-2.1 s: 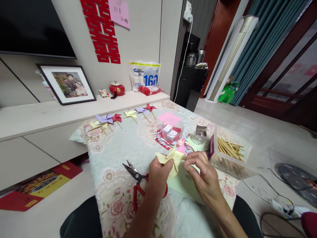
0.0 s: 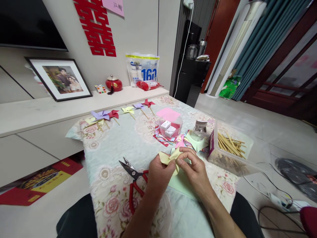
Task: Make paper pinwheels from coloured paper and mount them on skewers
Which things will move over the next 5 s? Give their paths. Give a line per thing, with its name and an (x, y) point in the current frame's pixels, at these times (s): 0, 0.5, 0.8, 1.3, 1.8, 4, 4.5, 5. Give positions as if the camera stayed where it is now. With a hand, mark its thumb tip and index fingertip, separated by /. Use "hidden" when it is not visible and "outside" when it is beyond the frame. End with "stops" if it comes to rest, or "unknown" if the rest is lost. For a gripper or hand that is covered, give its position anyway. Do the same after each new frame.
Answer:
yellow paper pinwheel: (171, 159) (174, 159) (175, 159) (174, 160) (175, 160) (185, 151) (183, 150) (194, 171)
left hand: (176, 161)/(173, 159) (177, 162)/(174, 161) (178, 162)/(174, 162) (177, 162)/(174, 163) (179, 163)/(176, 163) (233, 144)/(230, 147) (243, 142)/(242, 144) (194, 125)/(188, 119)
right hand: (178, 159)/(178, 162) (178, 161)/(182, 143) (178, 161)/(180, 143) (177, 161)/(179, 145) (178, 159)/(180, 147) (199, 157)/(194, 140) (196, 162)/(193, 147) (201, 171)/(199, 164)

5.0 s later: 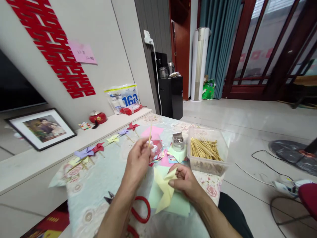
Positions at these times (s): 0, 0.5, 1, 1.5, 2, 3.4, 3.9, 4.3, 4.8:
yellow paper pinwheel: (165, 186) (165, 188) (163, 194) (166, 192) (168, 189) (169, 194) (170, 193) (168, 194) (169, 201)
wooden skewer: (149, 145) (159, 189) (160, 189) (167, 179) (170, 179) (173, 182) (174, 182) (171, 185) hidden
left hand: (155, 145)/(153, 139) (160, 174)/(163, 168) (161, 181)/(163, 169) (165, 186)/(172, 175) (165, 189)/(175, 180) (166, 193)/(173, 186) (166, 195)/(173, 187) (163, 193)/(171, 186) (158, 195)/(166, 189)
right hand: (169, 185)/(171, 178) (168, 184)/(171, 179) (167, 189)/(166, 190) (170, 188)/(167, 188) (170, 187)/(168, 187) (173, 193)/(172, 191) (173, 192)/(172, 191) (174, 190)/(173, 184) (174, 197)/(164, 190)

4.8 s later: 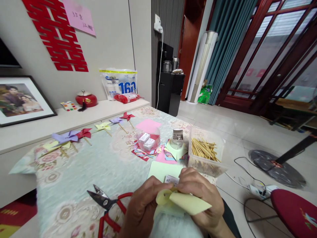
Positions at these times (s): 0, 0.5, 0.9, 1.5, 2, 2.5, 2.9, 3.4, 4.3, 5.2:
yellow paper pinwheel: (178, 202) (181, 206) (179, 204) (167, 183) (164, 187) (154, 180) (151, 178) (147, 178) (142, 176) (141, 178)
left hand: (161, 194)/(173, 188) (163, 200)/(175, 190) (161, 197)/(175, 190) (165, 191)/(169, 192) (171, 191)/(170, 181) (161, 180)/(160, 171) (158, 179)/(157, 168) (155, 179)/(154, 166) (147, 175)/(149, 159) (146, 177)/(148, 159)
right hand: (184, 198)/(176, 190) (186, 208)/(177, 198) (183, 201)/(177, 198) (172, 181)/(175, 182) (168, 185)/(169, 185) (157, 178)/(157, 178) (153, 177)/(155, 174) (150, 176)/(152, 173) (160, 172)/(152, 168) (159, 173)/(148, 175)

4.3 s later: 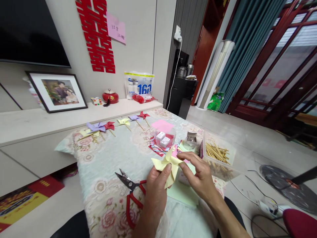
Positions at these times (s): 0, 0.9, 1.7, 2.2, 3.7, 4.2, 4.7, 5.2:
yellow paper pinwheel: (167, 164) (167, 165) (166, 165) (155, 161) (170, 170) (172, 172) stops
wooden skewer: hidden hidden hidden (164, 195) (184, 193) (187, 195) (188, 195) (190, 193)
left hand: (172, 163)/(170, 152) (173, 164)/(170, 152) (172, 164)/(170, 152) (161, 160)/(159, 158) (163, 162)/(169, 159) (169, 169)/(172, 160) (170, 171)/(170, 160) (168, 166)/(167, 156)
right hand: (182, 163)/(177, 158) (182, 163)/(175, 163) (181, 163)/(172, 162) (176, 183)/(172, 179) (184, 201)/(192, 220) (190, 206)/(198, 223) (191, 208)/(196, 223) (193, 204)/(202, 220)

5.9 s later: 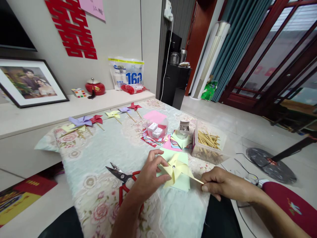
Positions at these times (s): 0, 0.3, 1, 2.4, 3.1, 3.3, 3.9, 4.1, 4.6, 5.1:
yellow paper pinwheel: (174, 167) (174, 167) (172, 167) (167, 157) (172, 151) (170, 148) (169, 148) (171, 149) (171, 149) (167, 147)
wooden skewer: (195, 179) (194, 178) (192, 177) (182, 176) (184, 169) (181, 168) (179, 181) (179, 183) (179, 184) (176, 179)
left hand: (168, 176)/(168, 169) (169, 176)/(167, 172) (170, 176)/(166, 174) (175, 166)/(159, 143) (155, 151)/(152, 144) (173, 164)/(172, 159) (180, 166)/(182, 165) (182, 167)/(183, 164) (181, 166)/(182, 165) (178, 163)/(177, 163)
right hand: (200, 189)/(215, 196) (200, 189)/(215, 197) (199, 188)/(215, 198) (184, 186)/(191, 197) (186, 179)/(194, 192) (182, 179)/(189, 192) (187, 160)/(185, 151) (183, 156)/(180, 149) stops

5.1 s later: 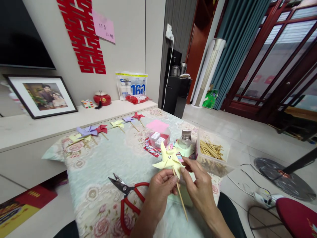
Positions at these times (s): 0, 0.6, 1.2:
yellow paper pinwheel: (169, 158) (153, 156) (154, 156)
wooden skewer: (179, 192) (171, 179) (171, 176)
left hand: (181, 175)/(180, 175) (170, 169)/(165, 170) (171, 167)/(170, 170)
right hand: (184, 168)/(181, 158) (179, 190)/(179, 196) (180, 186)/(181, 193)

